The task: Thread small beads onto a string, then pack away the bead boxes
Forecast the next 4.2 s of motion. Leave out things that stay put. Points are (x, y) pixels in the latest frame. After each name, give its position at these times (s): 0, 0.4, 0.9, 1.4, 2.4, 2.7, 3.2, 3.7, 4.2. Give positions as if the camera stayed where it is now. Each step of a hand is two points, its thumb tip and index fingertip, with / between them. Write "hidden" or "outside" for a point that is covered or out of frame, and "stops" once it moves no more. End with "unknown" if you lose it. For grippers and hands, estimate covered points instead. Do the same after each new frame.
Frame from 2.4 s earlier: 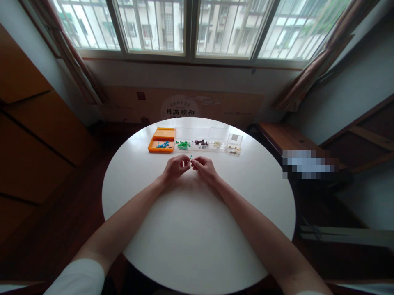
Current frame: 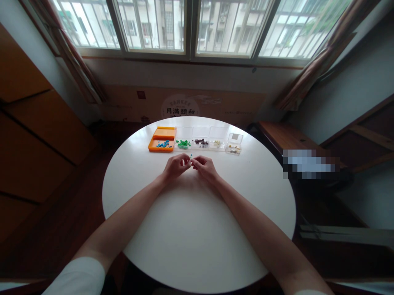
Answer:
right hand: (192, 161)/(191, 162) (191, 161)/(191, 163) (192, 160)/(191, 162) (192, 160)/(191, 162) (204, 152)/(203, 151) (205, 139)/(206, 139) (208, 154)/(205, 151) (208, 159)/(203, 158) (204, 160)/(202, 159)

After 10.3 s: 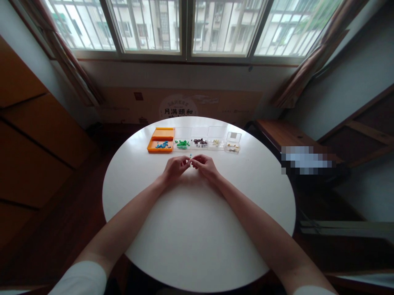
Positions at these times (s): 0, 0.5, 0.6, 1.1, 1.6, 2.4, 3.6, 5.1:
right hand: (192, 161)/(192, 161) (191, 161)/(192, 160) (192, 161)/(193, 161) (191, 161)/(193, 161) (191, 161)/(194, 161) (192, 159)/(194, 162) (193, 158)/(193, 161) (204, 149)/(202, 146)

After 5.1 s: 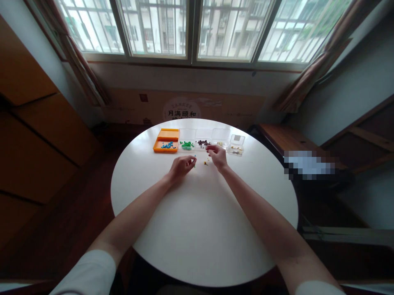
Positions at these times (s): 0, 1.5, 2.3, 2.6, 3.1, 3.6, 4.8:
right hand: (209, 150)/(207, 147) (209, 165)/(207, 164) (201, 161)/(199, 162) stops

